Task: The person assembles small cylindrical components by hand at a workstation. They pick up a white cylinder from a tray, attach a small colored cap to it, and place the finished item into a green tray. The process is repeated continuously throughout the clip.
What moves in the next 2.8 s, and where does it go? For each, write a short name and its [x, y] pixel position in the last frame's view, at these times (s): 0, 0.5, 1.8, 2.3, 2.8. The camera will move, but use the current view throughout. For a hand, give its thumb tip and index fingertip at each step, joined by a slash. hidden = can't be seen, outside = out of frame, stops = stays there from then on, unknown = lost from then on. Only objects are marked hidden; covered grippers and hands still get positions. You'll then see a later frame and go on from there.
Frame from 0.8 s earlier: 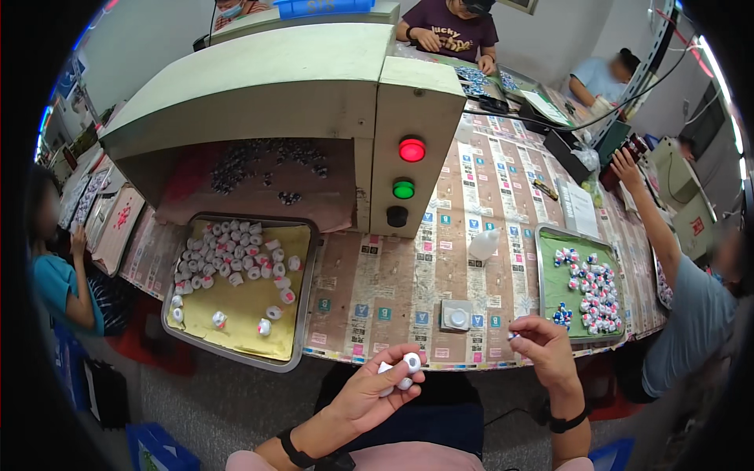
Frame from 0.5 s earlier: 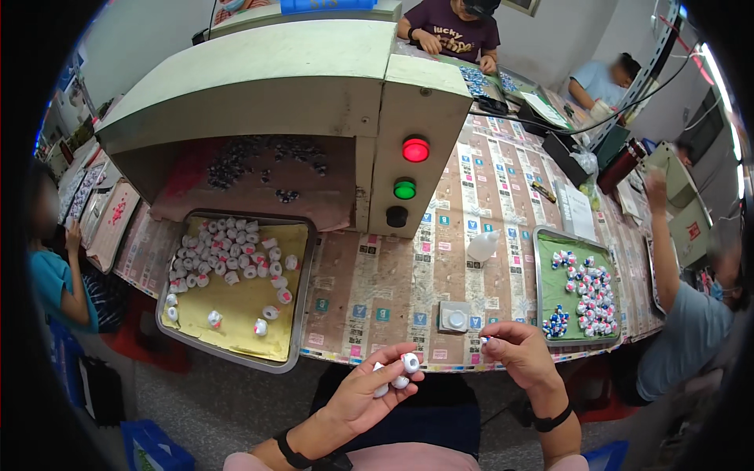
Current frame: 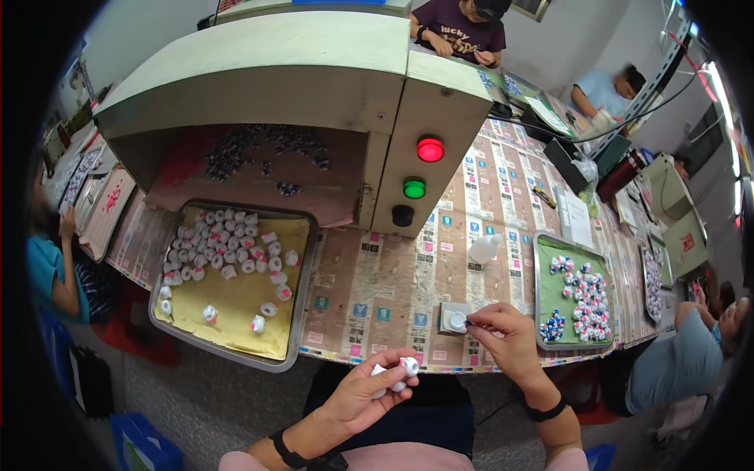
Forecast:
small blue cap: [468, 323] [460, 322] [527, 314] [569, 289] hidden
white cylinder piece: [410, 366] [415, 362] [520, 312] [563, 290] [566, 292]
handful of white cylinder pieces: [386, 380] [390, 377] [403, 388] [384, 391] [392, 396]
left hand: [399, 369]/[412, 353] [405, 368]/[414, 354] [416, 375]/[425, 358] [381, 364]/[402, 367] [398, 376]/[412, 362]
right hand: [474, 330]/[473, 320] [468, 327]/[467, 318] [531, 322]/[532, 313] [568, 299]/[569, 292] [558, 327]/[556, 317]

